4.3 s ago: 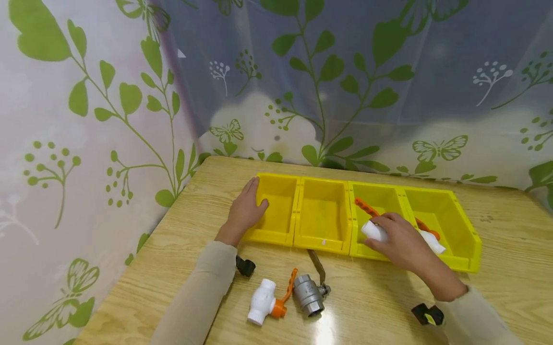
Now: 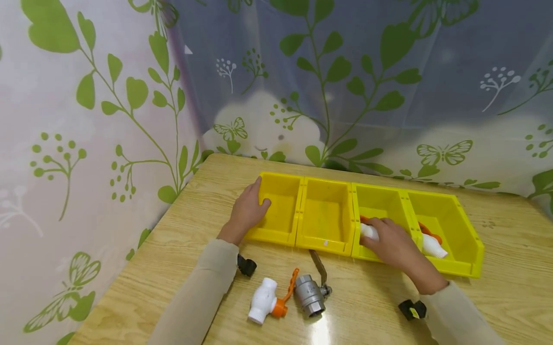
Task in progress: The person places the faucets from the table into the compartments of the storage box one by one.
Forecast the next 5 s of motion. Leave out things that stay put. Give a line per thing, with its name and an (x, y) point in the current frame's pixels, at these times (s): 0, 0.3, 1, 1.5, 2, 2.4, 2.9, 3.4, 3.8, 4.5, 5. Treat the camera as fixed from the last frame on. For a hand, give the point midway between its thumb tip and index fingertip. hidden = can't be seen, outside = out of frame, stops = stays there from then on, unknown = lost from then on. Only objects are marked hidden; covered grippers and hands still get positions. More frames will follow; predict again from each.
right hand: (359, 228) (358, 228) (359, 228) (373, 220) (393, 215) (405, 213) (421, 205) (426, 207) (432, 207) (439, 205) (440, 206)

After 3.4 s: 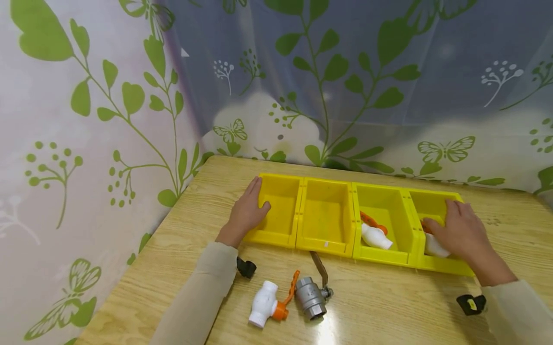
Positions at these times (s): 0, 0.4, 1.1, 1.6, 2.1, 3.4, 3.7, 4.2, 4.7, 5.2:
left hand: (266, 189) (266, 189) (266, 189) (267, 187) (268, 189) (303, 226) (316, 250) (326, 286) (325, 301) (331, 304)
right hand: (428, 206) (434, 205) (442, 203) stops

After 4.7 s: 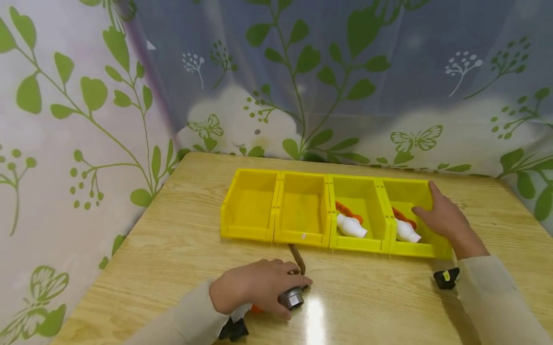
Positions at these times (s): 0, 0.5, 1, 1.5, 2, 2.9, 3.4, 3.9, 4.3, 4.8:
silver metal faucet with brown handle: (291, 291) (293, 292) (293, 292) (297, 292) (298, 291) (301, 285) (300, 268) (297, 253) (296, 245) (294, 238)
left hand: (302, 293) (307, 295) (307, 293) (307, 293) (306, 289) (312, 282) (313, 265) (308, 252) (307, 244) (305, 236)

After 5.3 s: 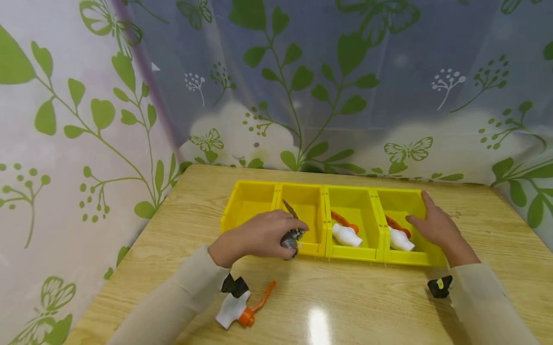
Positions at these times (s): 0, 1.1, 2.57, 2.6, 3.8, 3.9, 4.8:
silver metal faucet with brown handle: (290, 238) (292, 235) (299, 227) (299, 227) (303, 221) stops
left hand: (300, 237) (302, 234) (306, 226) (306, 226) (310, 219) stops

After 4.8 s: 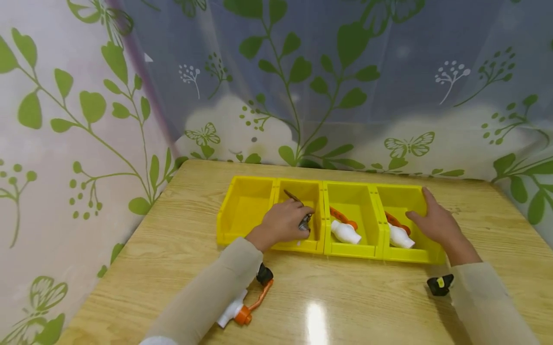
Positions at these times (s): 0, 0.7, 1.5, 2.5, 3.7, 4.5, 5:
left hand: (308, 219) (303, 223) (306, 222) (310, 220) (312, 235) (315, 247) (312, 248)

